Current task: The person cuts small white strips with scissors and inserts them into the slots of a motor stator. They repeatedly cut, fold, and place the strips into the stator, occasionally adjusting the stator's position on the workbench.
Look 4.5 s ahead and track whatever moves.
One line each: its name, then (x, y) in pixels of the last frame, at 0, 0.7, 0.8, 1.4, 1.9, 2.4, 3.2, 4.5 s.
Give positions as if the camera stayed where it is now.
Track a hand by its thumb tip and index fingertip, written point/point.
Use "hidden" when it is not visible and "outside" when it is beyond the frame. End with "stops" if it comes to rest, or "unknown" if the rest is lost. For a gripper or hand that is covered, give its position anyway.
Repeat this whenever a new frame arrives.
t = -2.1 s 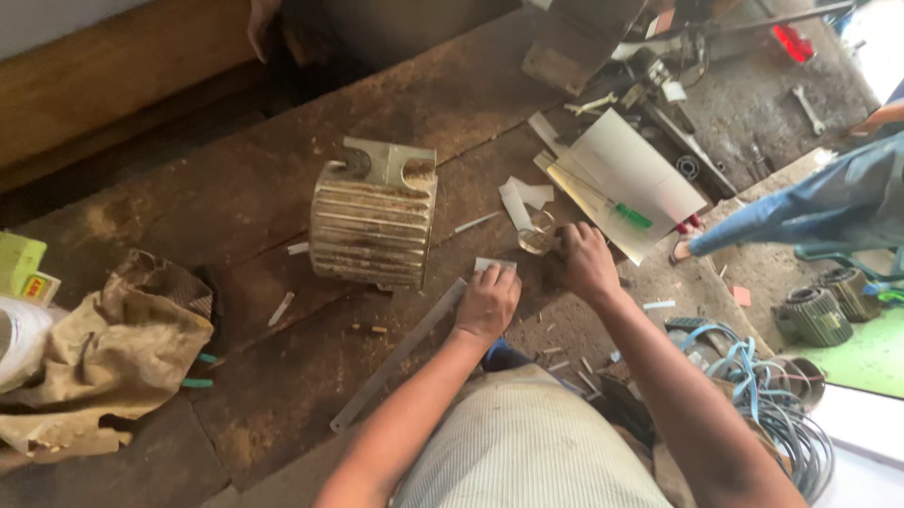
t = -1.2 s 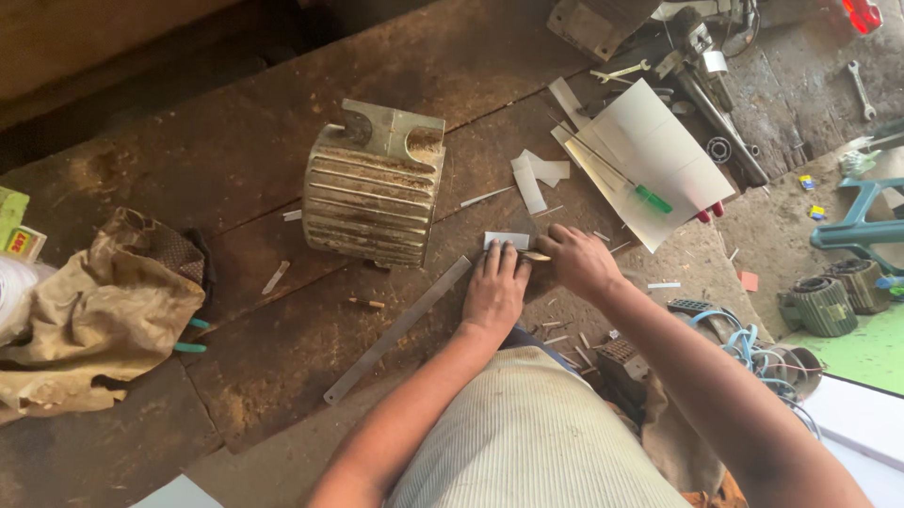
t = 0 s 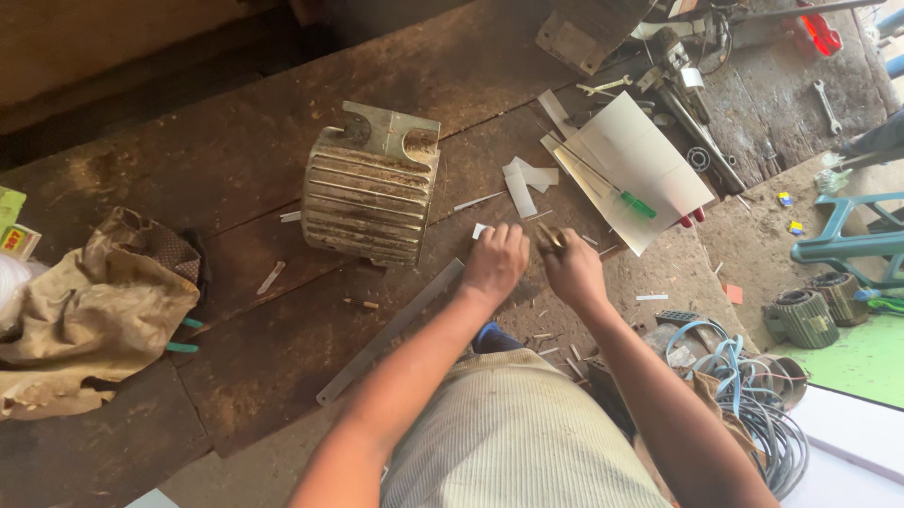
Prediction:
brass-handled scissors: (557, 251) (553, 264) (560, 247) (562, 226) stops
small white insulation strip: (487, 233) (492, 245) (493, 244) (481, 267) (420, 229) hidden hidden hidden
small white insulation strip: (518, 190) (518, 190) (518, 190) (518, 190) (518, 190) (518, 190) (518, 190) (508, 272)
left hand: (520, 248)/(517, 246) (508, 282)/(510, 270) (511, 275)/(512, 266) (468, 265)/(470, 255) (392, 303)/(384, 293) (355, 316)/(348, 308) (261, 214)/(299, 206) (452, 293)/(446, 288)
right hand: (542, 242)/(553, 232) (536, 254)/(532, 239) (538, 247)/(526, 222) (481, 284)/(483, 250) (414, 232)/(414, 218) (403, 228)/(412, 212) (412, 243)/(411, 227) (532, 307)/(518, 294)

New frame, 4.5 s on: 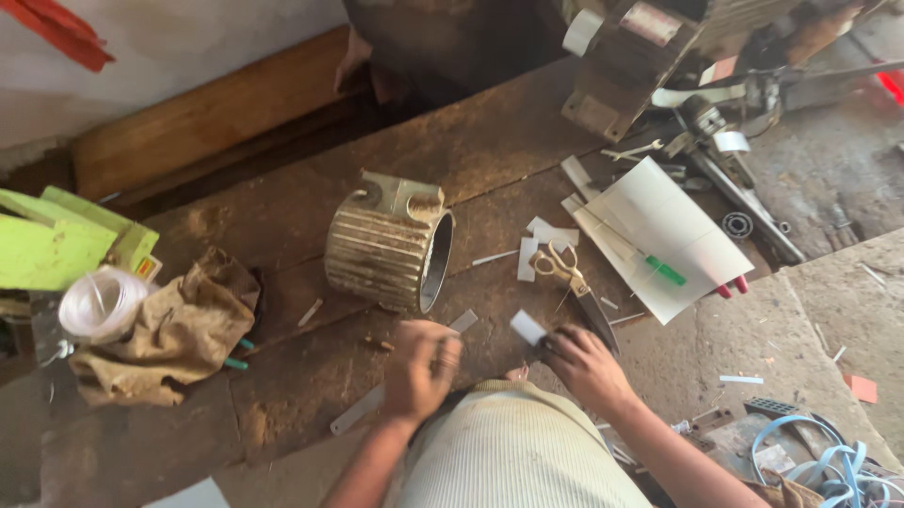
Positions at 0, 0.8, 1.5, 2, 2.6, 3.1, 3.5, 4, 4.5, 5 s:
small white insulation strip: (528, 329) (490, 346) (472, 370) (485, 369) (491, 373) (480, 376) (482, 370) (472, 370) (473, 375) (495, 375)
left hand: (452, 342)/(448, 336) (490, 340)/(497, 327) (482, 363)/(486, 354) (499, 361)/(498, 352) (496, 356)/(493, 351) (486, 358)/(480, 351) (485, 372)/(483, 341) (476, 364)/(477, 350) (484, 359)/(486, 353) (497, 359)/(498, 351)
right hand: (556, 368)/(542, 352) (512, 352)/(513, 342) (493, 382)/(489, 367) (512, 368)/(518, 360) (516, 366)/(518, 358) (507, 370)/(506, 359) (506, 369)/(508, 359) (499, 373)/(497, 358) (499, 369)/(508, 362) (521, 367)/(518, 356)

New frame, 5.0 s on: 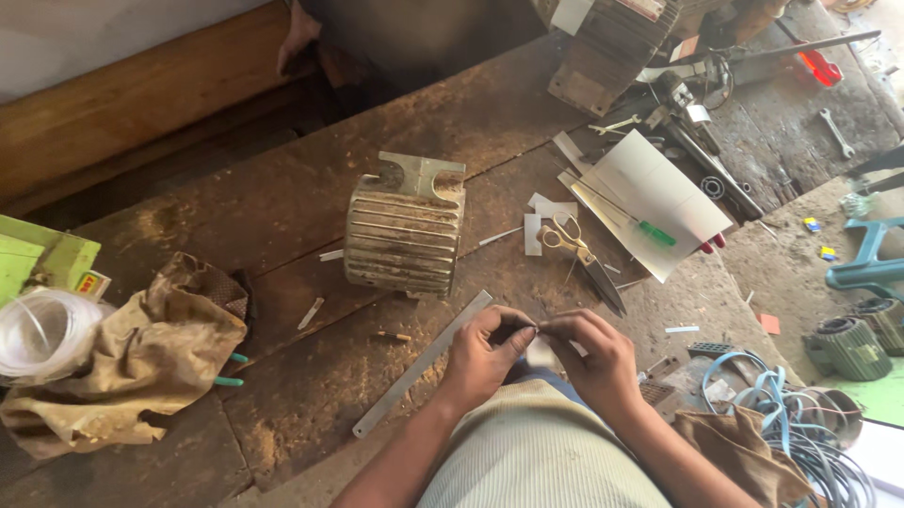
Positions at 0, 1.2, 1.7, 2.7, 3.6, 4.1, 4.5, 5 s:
brass-handled scissors: (583, 255) (578, 271) (572, 264) (572, 270) (583, 266) (573, 256) (620, 239) (620, 239)
small white insulation strip: (540, 347) (522, 273) (515, 269) (510, 270) (524, 265) (526, 268) (500, 313) (445, 271)
left hand: (533, 333)/(530, 325) (534, 313)/(535, 284) (541, 300)/(543, 292) (541, 285)/(538, 284) (541, 299)/(539, 293) (519, 272)/(521, 262) (480, 311)/(476, 300) (420, 368)/(393, 354)
right hand: (552, 338)/(548, 328) (554, 276)/(555, 267) (561, 273)/(556, 253) (557, 268)/(571, 262) (566, 264)/(559, 244) (553, 278)/(557, 246) (503, 328)/(497, 297) (437, 270)/(437, 259)

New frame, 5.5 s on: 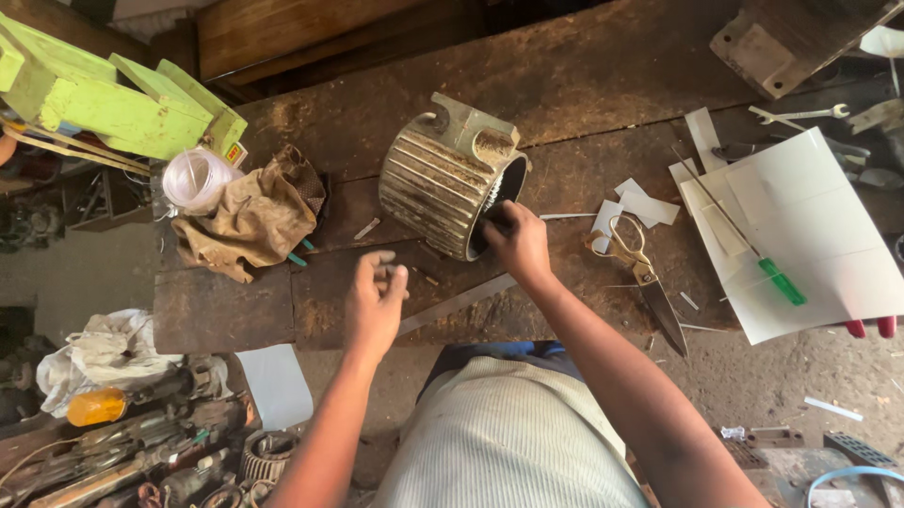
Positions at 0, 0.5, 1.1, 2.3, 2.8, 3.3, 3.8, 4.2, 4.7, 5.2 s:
small white insulation strip: (605, 226) (605, 226) (605, 226) (589, 253) (540, 333) (516, 346) (518, 358) (510, 339) (513, 342) (509, 347)
left hand: (403, 271)/(392, 259) (363, 184)/(379, 183) (388, 179)/(419, 180) (509, 311)/(507, 307) (537, 325)/(544, 312) (530, 328)/(539, 322) (529, 333)/(536, 329) (519, 335)/(519, 319) (520, 337)/(530, 324) (527, 332)/(544, 326)
right hand: (485, 226)/(493, 213) (486, 235)/(498, 224) (488, 254)/(483, 229) (578, 303)/(582, 268) (562, 337)/(562, 322) (547, 351)/(548, 337) (553, 346)/(551, 335) (546, 336)/(554, 332) (553, 353)/(557, 338) (538, 346)/(545, 338)

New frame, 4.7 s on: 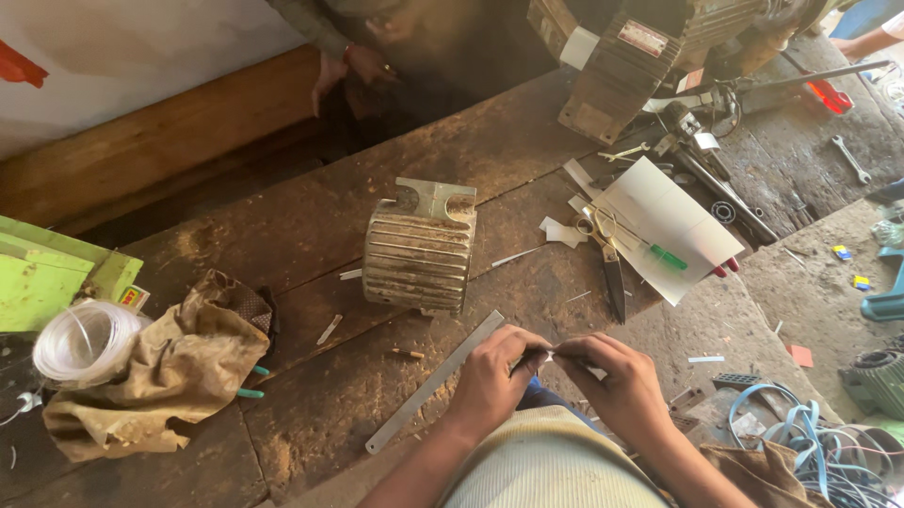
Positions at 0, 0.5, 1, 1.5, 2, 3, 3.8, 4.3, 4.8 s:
brass-handled scissors: (609, 253) (609, 253) (609, 253) (609, 253) (609, 253) (563, 306) (589, 309) (590, 289) (592, 312)
small white insulation strip: (547, 358) (539, 369) (546, 360) (556, 356) (562, 319) (522, 290) (534, 291) (528, 290) (560, 295)
left hand: (542, 358)/(546, 343) (535, 357)/(548, 345) (544, 347)/(548, 337) (553, 342)/(550, 337) (567, 306)/(566, 301) (545, 325)/(547, 300) (546, 326)/(550, 309) (550, 319)/(551, 306) (558, 333)/(569, 322)
right hand: (565, 365)/(562, 352) (551, 364)/(555, 354) (558, 362)/(555, 348) (567, 347)/(569, 339) (577, 316)/(578, 308) (566, 308)/(577, 282) (577, 310)/(573, 296) (576, 296)/(571, 283) (566, 300)/(563, 305)

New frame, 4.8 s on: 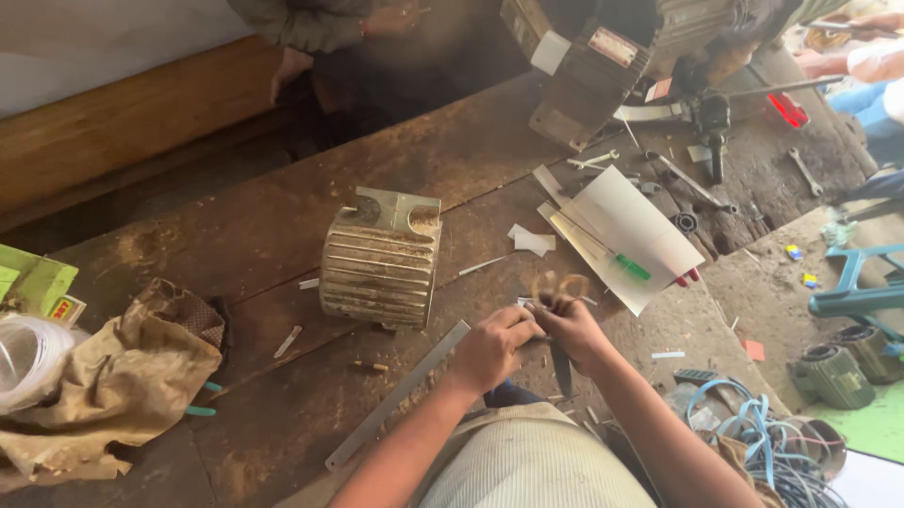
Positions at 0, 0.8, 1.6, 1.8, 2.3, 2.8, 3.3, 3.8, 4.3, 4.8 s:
brass-handled scissors: (558, 322) (549, 313) (555, 313) (549, 287) (565, 280) stops
small white insulation strip: (527, 305) (493, 300) (495, 297) (492, 297) (499, 313) (432, 308) (440, 329) (447, 349) (464, 341) (458, 349)
left hand: (525, 343)/(535, 333) (516, 325)/(513, 323) (516, 333)/(514, 322) (514, 322)/(517, 316) (480, 308)/(479, 297) (407, 354)/(396, 346) (362, 379)/(353, 375) (294, 305)/(285, 312) (470, 363)/(452, 342) (450, 356)/(445, 343)
right hand: (533, 307)/(531, 311) (532, 304)/(544, 302) (541, 309)/(534, 297) (531, 290)/(536, 276) (497, 330)/(497, 294) (427, 312)/(428, 298) (406, 302)/(415, 287) (425, 306)/(429, 297) (477, 326)/(475, 309) (475, 364)/(459, 332)

